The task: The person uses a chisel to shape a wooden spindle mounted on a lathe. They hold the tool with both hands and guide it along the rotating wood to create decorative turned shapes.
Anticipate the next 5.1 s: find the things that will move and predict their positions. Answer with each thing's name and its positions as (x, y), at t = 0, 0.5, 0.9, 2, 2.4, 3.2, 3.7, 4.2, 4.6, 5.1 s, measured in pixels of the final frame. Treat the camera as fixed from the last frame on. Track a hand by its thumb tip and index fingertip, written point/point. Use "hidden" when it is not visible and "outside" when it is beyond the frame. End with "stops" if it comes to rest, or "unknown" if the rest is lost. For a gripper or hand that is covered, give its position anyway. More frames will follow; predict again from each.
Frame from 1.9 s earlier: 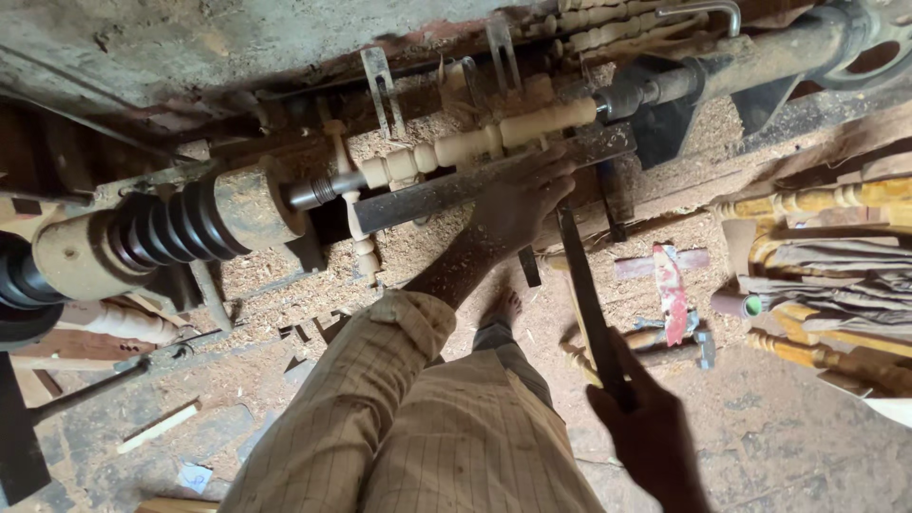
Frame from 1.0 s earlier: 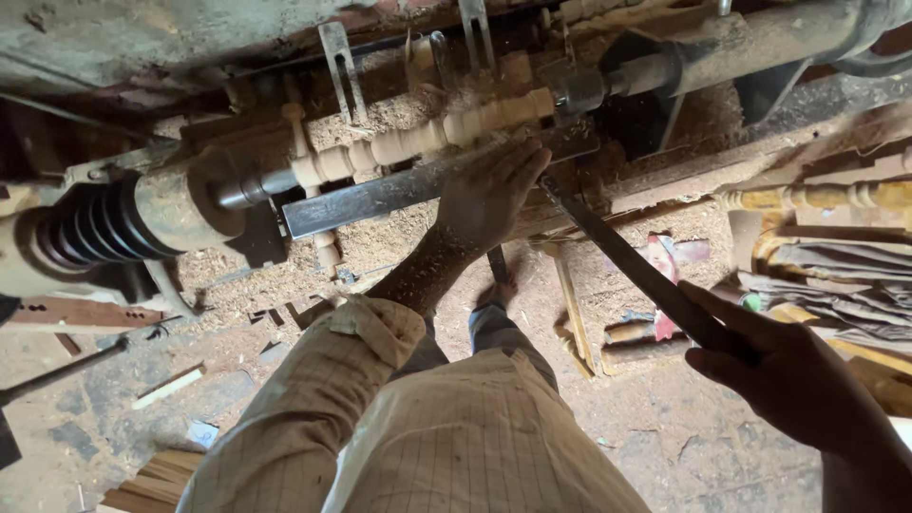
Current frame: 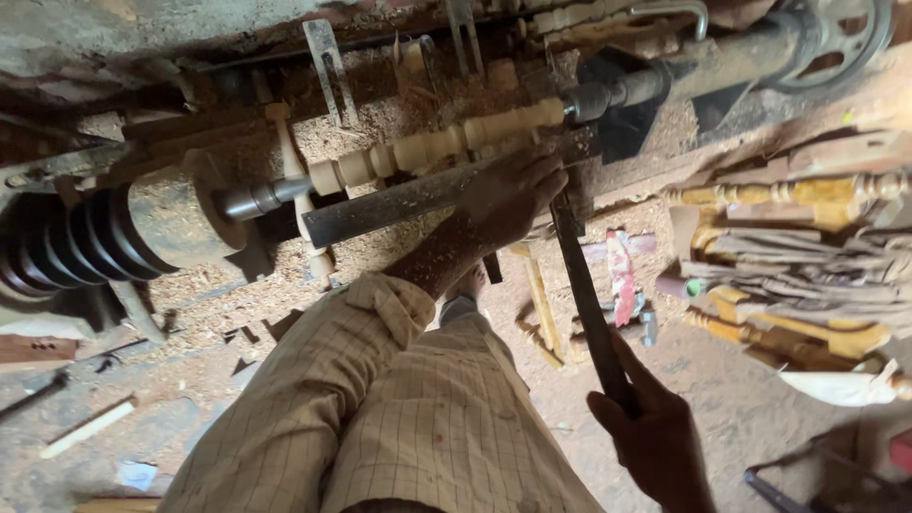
long dark metal chisel: (587, 299) (636, 232) (632, 266) (577, 290) (627, 247) (589, 274) (553, 294) (605, 269) (625, 212) (588, 272)
left hand: (558, 187)/(567, 174) (553, 166)/(552, 156) (559, 164)/(566, 150) (548, 176)/(555, 158) (552, 174)/(559, 152) (525, 172)/(543, 156) (552, 182)/(552, 164) (535, 182)/(545, 166) (516, 150)/(506, 136) (516, 179)/(538, 163)
right hand: (587, 396)/(615, 339) (711, 298)/(701, 252) (680, 352)/(683, 306) (579, 383)/(608, 328) (684, 320)/(677, 270) (623, 359)/(636, 307) (547, 389)/(579, 338) (647, 365)/(652, 304) (704, 267)/(687, 236) (632, 357)/(639, 306)

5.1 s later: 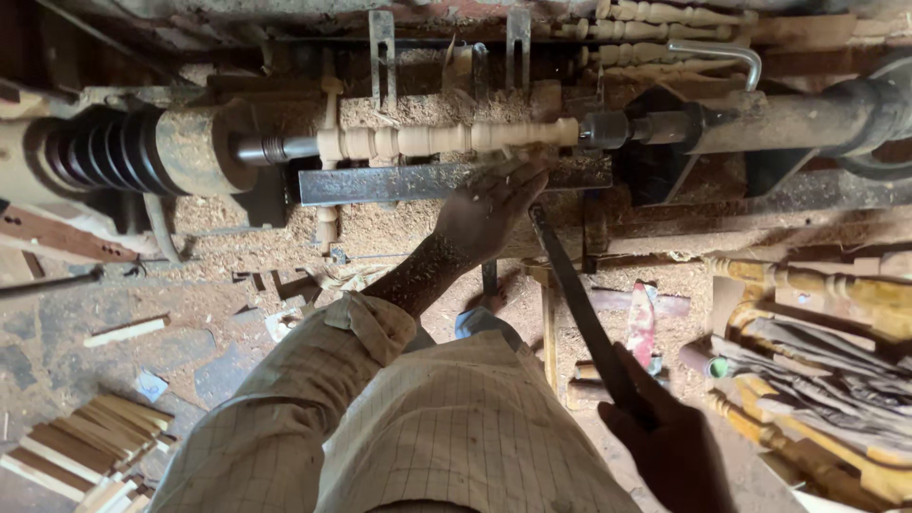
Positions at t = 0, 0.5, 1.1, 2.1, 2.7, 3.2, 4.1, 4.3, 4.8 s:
long dark metal chisel: (581, 306) (529, 313) (624, 311) (632, 310) (553, 322) (632, 317) (631, 263) (602, 290) (527, 331)
left hand: (525, 190)/(549, 179) (563, 202)/(575, 172) (562, 200)/(580, 185) (569, 193)/(584, 181) (576, 209)/(582, 196) (554, 181)/(583, 170) (520, 180)/(549, 154) (500, 180)/(544, 161) (524, 205)/(540, 189)
right hand: (601, 406)/(627, 357) (490, 403)/(539, 366) (636, 422)/(660, 366) (656, 412)/(681, 359) (519, 414)/(571, 371) (652, 413)/(676, 356) (688, 342)/(689, 290) (640, 383)/(653, 325) (504, 429)/(553, 379)

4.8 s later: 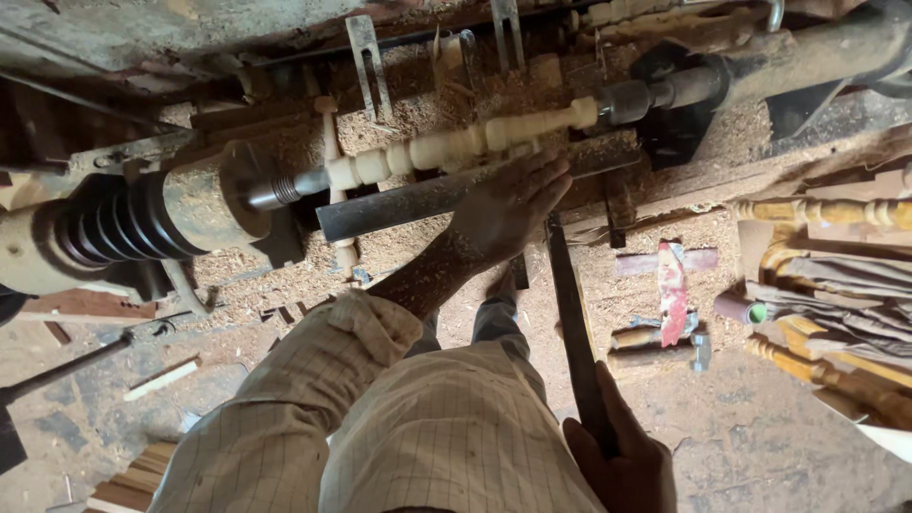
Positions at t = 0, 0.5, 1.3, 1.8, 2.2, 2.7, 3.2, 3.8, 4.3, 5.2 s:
long dark metal chisel: (573, 321) (593, 315) (679, 265) (586, 307) (602, 310) (662, 267) (674, 209) (610, 302) (604, 306) (680, 198)
left hand: (549, 193)/(563, 174) (561, 195)/(566, 185) (578, 177)/(585, 159) (581, 190)/(585, 167) (565, 186)/(573, 172) (580, 172)/(588, 158) (534, 165)/(548, 143) (557, 187)/(571, 167) (578, 183)/(592, 159) (546, 153)/(546, 144)
right hand: (569, 423)/(609, 365) (597, 419)/(628, 358) (742, 358)/(738, 294) (570, 406)/(614, 358) (602, 409)/(635, 353) (717, 368)/(713, 300) (761, 274)/(733, 227) (634, 404)/(658, 346) (595, 412)/(633, 352) (769, 266)/(754, 216)

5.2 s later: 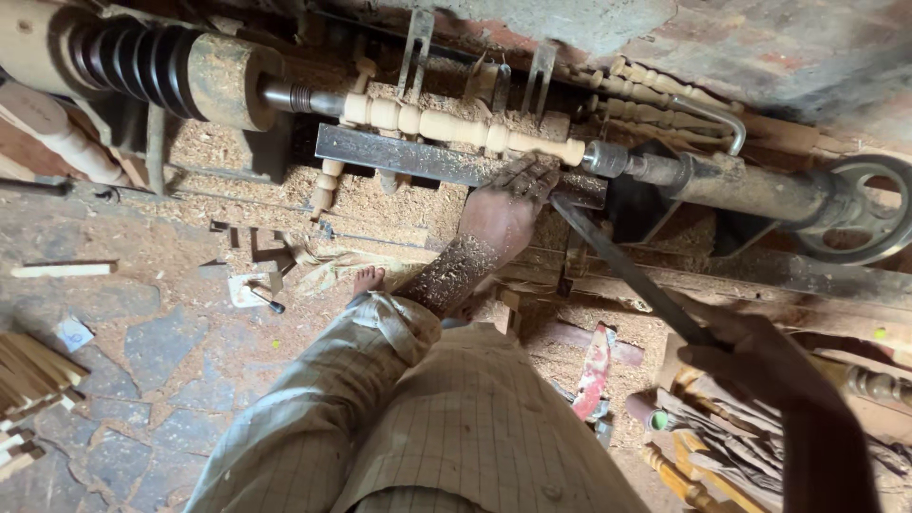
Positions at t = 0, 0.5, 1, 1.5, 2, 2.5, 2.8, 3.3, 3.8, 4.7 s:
long dark metal chisel: (627, 271) (612, 280) (550, 319) (560, 316) (605, 303) (524, 319) (524, 321) (576, 313) (601, 289) (510, 317)
left hand: (534, 187)/(537, 181) (516, 219)/(514, 214) (541, 207)/(568, 200) (535, 206)/(548, 201) (553, 197)/(551, 184) (536, 214)/(561, 202) (527, 227)/(545, 201) (538, 206)/(553, 199) (521, 177)/(555, 170) (547, 222)/(569, 213)
right hand: (678, 352)/(680, 308) (655, 362)/(661, 322) (528, 409)/(574, 367) (552, 410)/(585, 366) (627, 394)/(644, 353) (487, 396)/(539, 363) (493, 407)/(540, 361) (584, 407)/(607, 352) (639, 365)/(644, 337) (458, 392)/(521, 363)

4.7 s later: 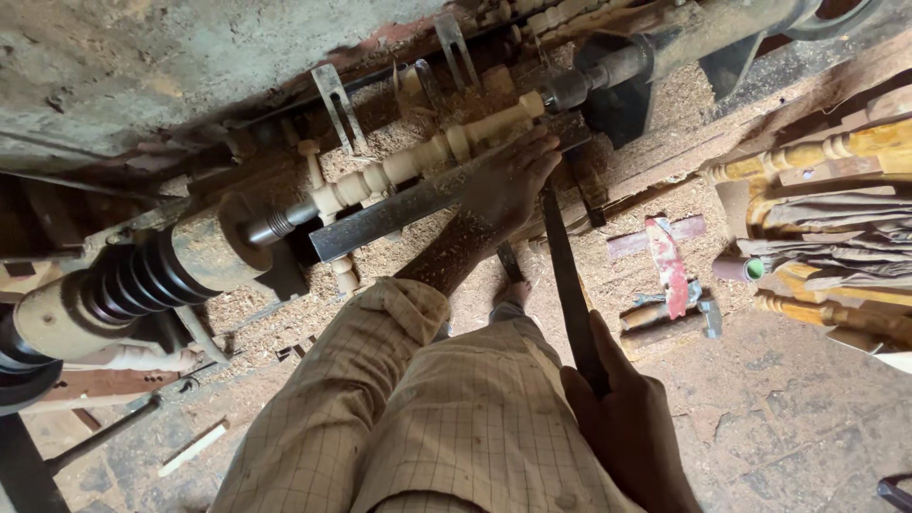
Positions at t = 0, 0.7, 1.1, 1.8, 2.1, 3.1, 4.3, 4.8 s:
long dark metal chisel: (566, 278) (632, 238) (631, 201) (640, 205) (683, 241) (540, 197) stops
wide chisel with blue collar: (581, 162) (581, 162) (581, 162) (581, 162) (581, 162) (581, 146) (411, 379) (390, 378)
left hand: (544, 171)/(558, 149) (538, 168)/(549, 147) (500, 159)/(533, 113) (517, 163)/(517, 131) (534, 264)/(517, 220) (454, 439)/(439, 438) (377, 334)/(388, 321) (319, 293)/(362, 300)
right hand: (563, 372)/(602, 312) (681, 322)/(681, 266) (708, 254)/(692, 209) (717, 262)/(697, 218) (775, 317)/(775, 300) (572, 163)/(585, 128) (510, 351)/(519, 323) (483, 372)/(487, 332)

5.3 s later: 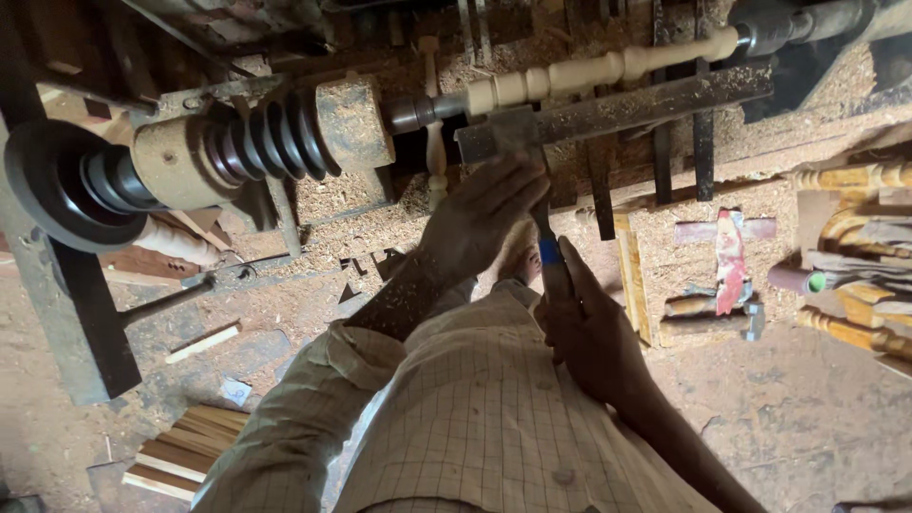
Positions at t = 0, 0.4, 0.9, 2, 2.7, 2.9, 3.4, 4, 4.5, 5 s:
wide chisel with blue collar: (546, 239) (546, 226) (555, 219) (608, 196) (534, 225) (531, 225) (533, 220) (576, 209) (608, 210) (600, 204)
left hand: (531, 205)/(546, 180) (529, 189)/(538, 159) (531, 184)/(539, 153) (548, 177)/(551, 140) (510, 183)/(530, 158) (509, 181)/(531, 158) (504, 173)/(525, 152) (527, 161)/(540, 145) (548, 180)/(555, 148) (531, 167)/(554, 141)
right hand: (543, 306)/(559, 245) (541, 297)/(560, 227) (557, 296)/(575, 229) (638, 258)/(611, 186) (525, 313)/(554, 224) (524, 314)/(553, 222) (526, 308)/(553, 217) (595, 295)/(589, 200) (628, 281)/(604, 202) (619, 289)/(604, 203)

